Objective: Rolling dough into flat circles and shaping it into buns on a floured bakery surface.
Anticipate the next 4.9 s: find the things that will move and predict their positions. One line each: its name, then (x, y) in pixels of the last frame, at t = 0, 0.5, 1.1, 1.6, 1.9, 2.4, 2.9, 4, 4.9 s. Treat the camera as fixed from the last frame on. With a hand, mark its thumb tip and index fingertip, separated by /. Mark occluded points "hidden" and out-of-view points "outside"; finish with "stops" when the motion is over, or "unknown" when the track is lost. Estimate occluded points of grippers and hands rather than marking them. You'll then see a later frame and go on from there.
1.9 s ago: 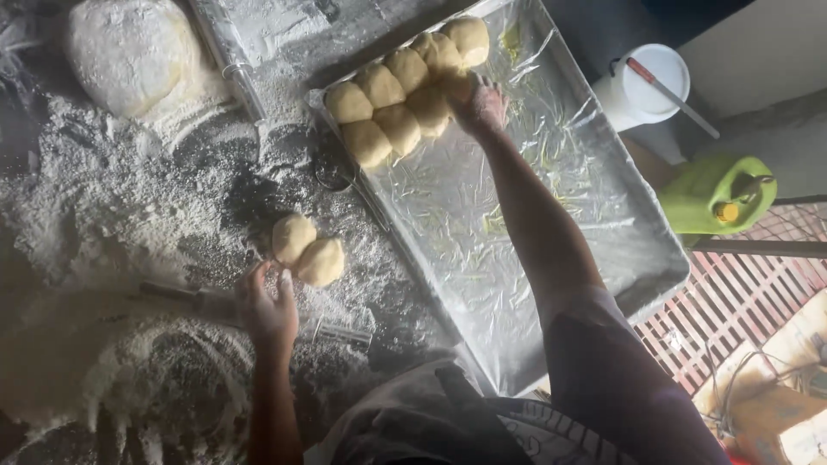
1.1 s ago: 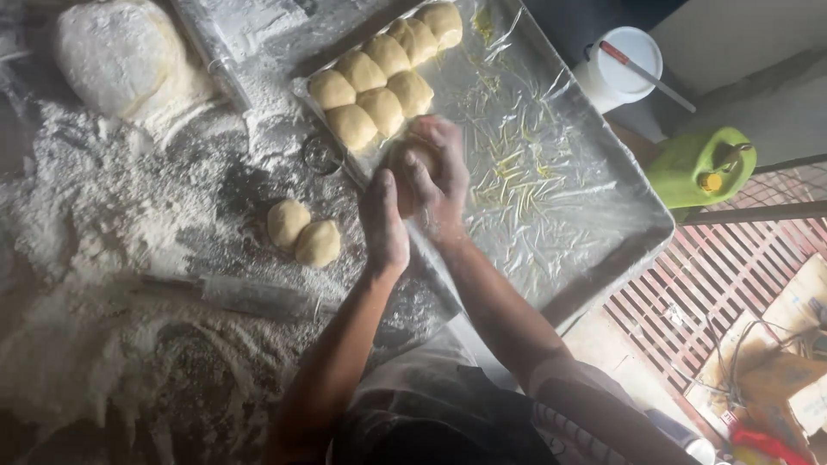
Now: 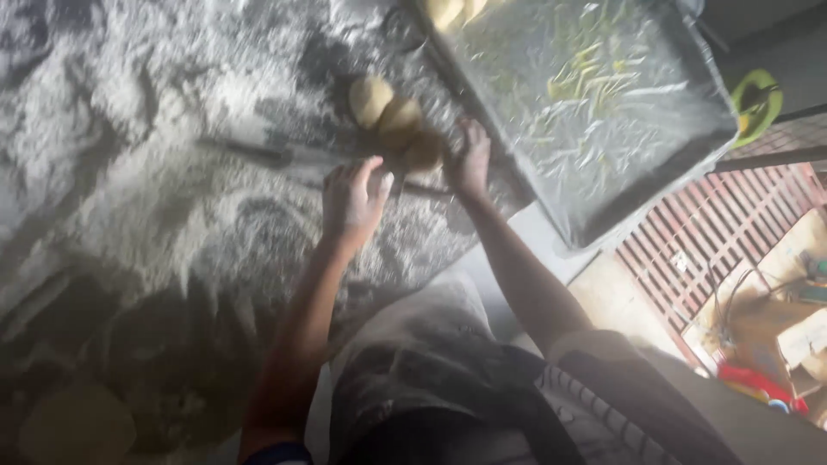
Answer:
metal rolling pin: (317, 168) (317, 168) (317, 168) (317, 168) (317, 168) (310, 203) (298, 197) stops
dough ball: (423, 152) (436, 161) (407, 174) stops
dough ball: outside outside (535, 22) (414, 148) (506, 160) (424, 204) stops
dough ball: (470, 6) (470, 6) (470, 6) (470, 6) (470, 6) (474, 27) (492, 32) (325, 34) (309, 74)
dough ball: (443, 12) (443, 12) (443, 12) (443, 12) (443, 12) (443, 12) (443, 12) (443, 12) (402, 65)
left hand: (391, 181)/(382, 165) (441, 158)/(431, 137) (496, 20)/(503, 2) (412, 115)/(400, 79) (430, 186)/(418, 176) (392, 242)/(376, 236) (433, 96)/(433, 81) (294, 103)/(289, 85) (378, 68)/(397, 59)
right hand: (447, 147)/(458, 132) outside (507, 35)/outside (432, 106)/(410, 97) (523, 149)/(521, 130) (469, 35)/(489, 18) (494, 27)/(492, 23) outside (381, 59)/(396, 30)

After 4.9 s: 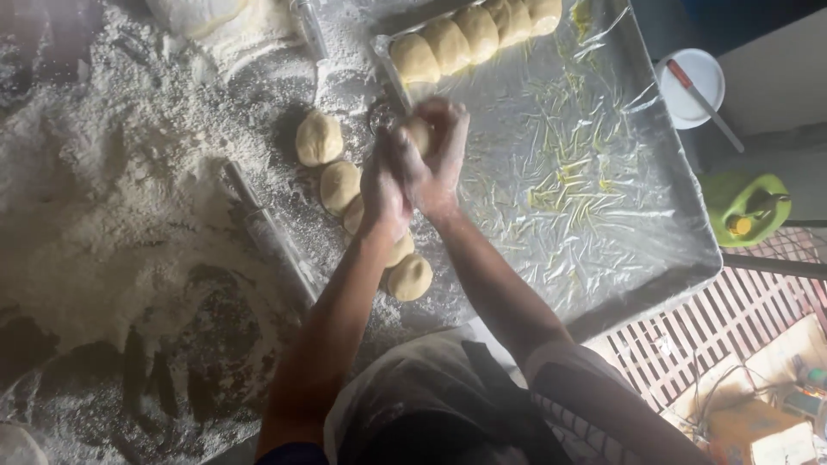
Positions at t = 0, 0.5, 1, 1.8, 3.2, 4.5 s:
dough ball: (416, 137) (307, 217) (493, 99) (385, 173) stops
dough ball: (543, 13) hidden hidden (527, 24) (312, 227) (273, 92)
dough ball: (510, 21) (510, 21) (510, 21) (510, 21) (510, 21) (499, 93)
left hand: (394, 137)/(411, 129) (276, 190)/(252, 156) (281, 247)/(287, 233) (296, 241)/(287, 226) (284, 212)/(303, 193) (464, 181)/(451, 166)
right hand: (398, 135)/(415, 113) (309, 190)/(294, 182) (517, 57)/(514, 43) (523, 23)/(548, 13) (305, 224)/(299, 204) (494, 104)/(502, 87)

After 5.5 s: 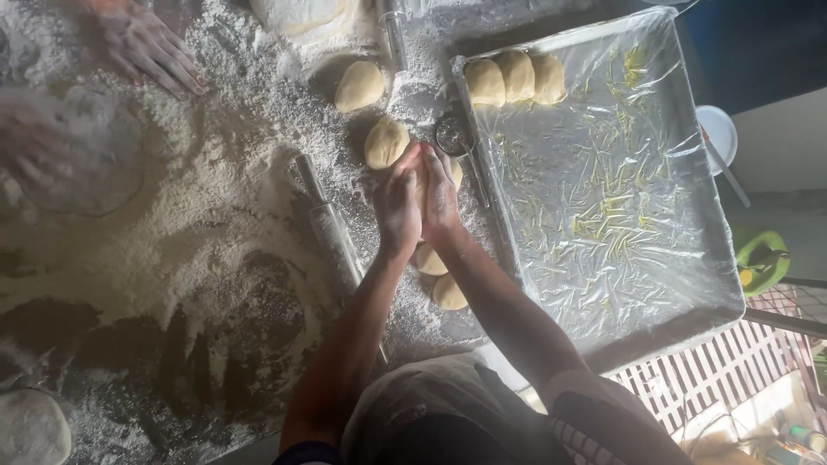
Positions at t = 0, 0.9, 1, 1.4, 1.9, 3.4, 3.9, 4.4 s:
dough ball: (421, 187) (386, 124) stops
dough ball: (547, 79) (509, 97) (509, 102) (547, 178) (559, 224) (313, 183) stops
dough ball: (514, 76) (514, 76) (514, 76) (514, 76) (514, 76) (459, 159) (498, 213) (342, 240)
left hand: (404, 169)/(410, 149) (488, 198)/(480, 161) (488, 197)/(478, 159) (530, 146)/(530, 135) (562, 222)/(551, 208) (428, 223)/(425, 205) (453, 199)/(472, 186) (370, 232)/(353, 209)
right hand: (412, 166)/(409, 152) (494, 87)/(508, 73) (496, 114)/(510, 90) (539, 180)/(548, 163) (584, 199)/(554, 188) (449, 159)/(463, 149) (483, 205)/(501, 190) (350, 249)/(345, 225)

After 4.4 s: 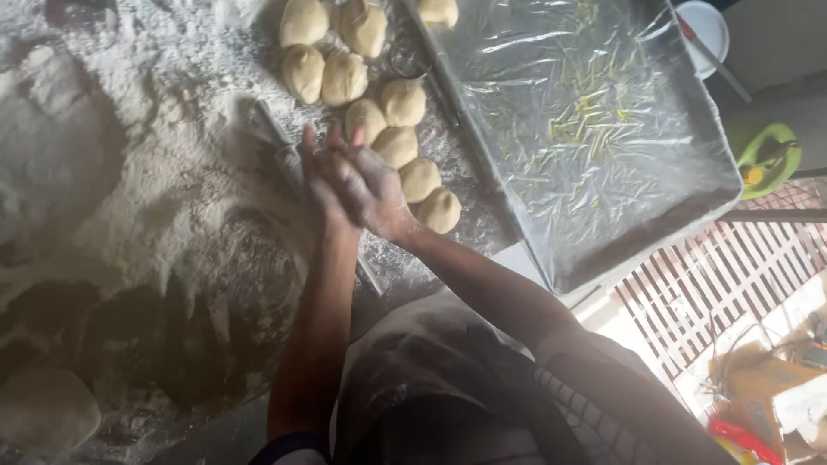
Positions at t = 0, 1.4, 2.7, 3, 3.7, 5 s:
plastic-lined metal baking tray: (569, 97) (569, 97) (569, 97) (569, 97) (564, 141) (628, 228)
dough ball: (336, 168) (337, 191) stops
dough ball: (437, 10) (449, 109) (307, 23) (346, 35) (399, 51) (399, 51)
left hand: (364, 163)/(344, 137) (438, 136)/(433, 122) (288, 154)/(293, 136) (284, 187)/(286, 170) (511, 258)/(495, 245) (530, 291)/(519, 285)
right hand: (344, 172)/(336, 150) (445, 96)/(458, 81) outside unknown

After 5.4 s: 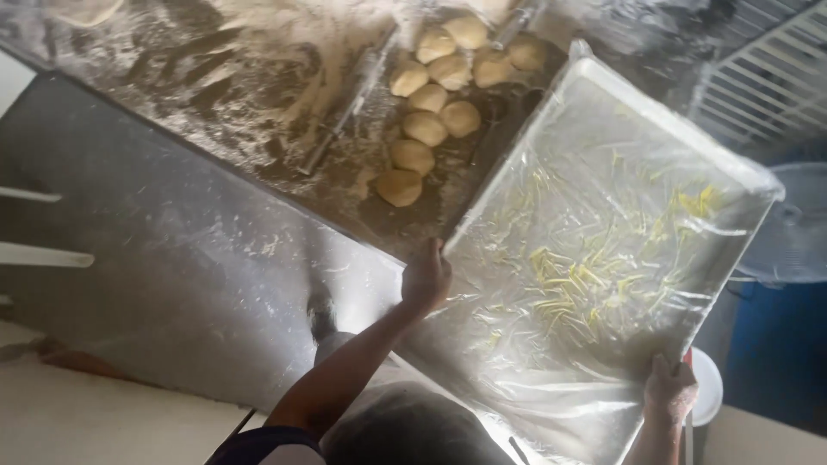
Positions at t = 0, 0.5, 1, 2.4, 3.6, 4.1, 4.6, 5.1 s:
plastic-lined metal baking tray: (588, 265) (453, 136) (338, 130) (91, 140) (415, 264) (257, 198) outside outside
left hand: (445, 257)/(440, 244) (303, 202)/(300, 195) (199, 200)/(193, 196) outside (271, 229)/(269, 225) (117, 227)/(121, 228) outside outside
right hand: (658, 356)/(663, 363) (582, 198)/(592, 209) (475, 200)/(484, 205) (284, 162)/(296, 172) (521, 346)/(526, 358) (407, 230)/(420, 239) (201, 119)/(220, 121) outside

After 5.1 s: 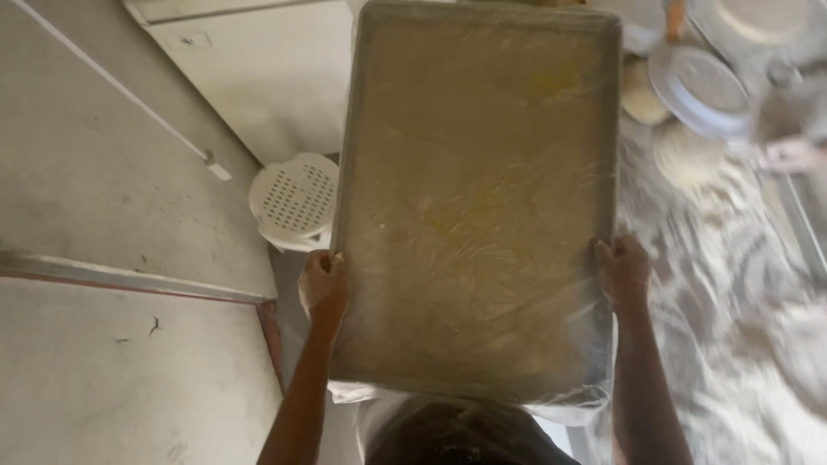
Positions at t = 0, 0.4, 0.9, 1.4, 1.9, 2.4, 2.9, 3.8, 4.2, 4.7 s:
plastic-lined metal baking tray: (478, 204) (371, 99) outside outside hidden hidden hidden hidden hidden hidden
left hand: (338, 254)/(332, 255) (273, 230)/(267, 234) (112, 66)/(110, 70) outside (392, 153)/(405, 150) (411, 398)/(442, 411) (526, 122)/(541, 101) (514, 409)/(529, 390) (494, 242)/(501, 211) (492, 186)/(495, 176)
right hand: (597, 241)/(608, 250) (503, 142)/(508, 115) outside outside (374, 167)/(388, 165) outside (466, 182)/(490, 165) (556, 419)/(589, 423) (484, 313)/(510, 297) (550, 299)/(579, 322)

